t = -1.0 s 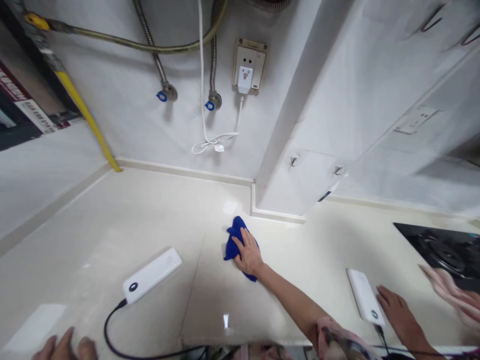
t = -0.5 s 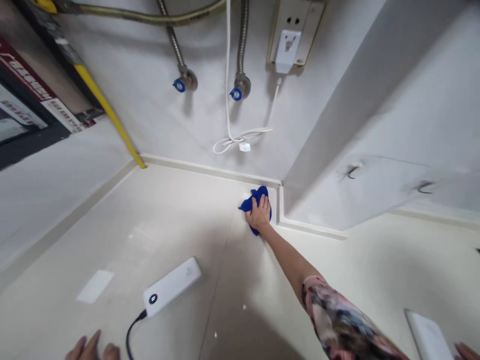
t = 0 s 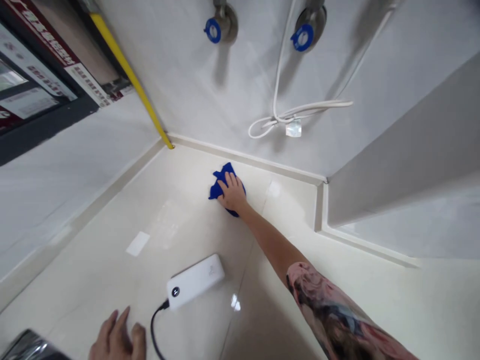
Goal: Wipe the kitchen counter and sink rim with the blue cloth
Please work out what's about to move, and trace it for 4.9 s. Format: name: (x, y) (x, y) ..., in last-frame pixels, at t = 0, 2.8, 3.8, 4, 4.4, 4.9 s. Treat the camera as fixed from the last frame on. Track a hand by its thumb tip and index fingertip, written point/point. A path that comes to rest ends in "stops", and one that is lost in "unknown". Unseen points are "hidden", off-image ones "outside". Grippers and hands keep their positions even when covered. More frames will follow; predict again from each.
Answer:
blue cloth: (227, 187) (271, 218) (272, 261) (272, 261) (263, 234) (255, 224)
right hand: (219, 197)/(219, 181) (262, 223)/(266, 205) (276, 288)/(271, 263) (277, 292)/(270, 269) (265, 258)/(261, 238) (251, 246)/(250, 227)

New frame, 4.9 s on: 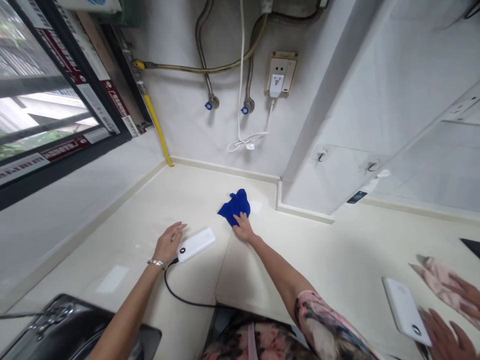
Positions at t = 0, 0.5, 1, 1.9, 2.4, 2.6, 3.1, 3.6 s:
blue cloth: (235, 208) (232, 209) (233, 210) (150, 248) (151, 256) (136, 243) (95, 258) (106, 277)
left hand: (181, 231)/(186, 226) (215, 220)/(220, 214) (231, 218)/(235, 211) (164, 258)/(156, 254) (166, 257)/(156, 247) (148, 246)/(143, 240) (110, 250)/(96, 253) (119, 279)/(112, 274)
right hand: (234, 226)/(233, 215) (268, 253)/(262, 238) (268, 251)/(261, 238) (269, 253)/(265, 240) stops

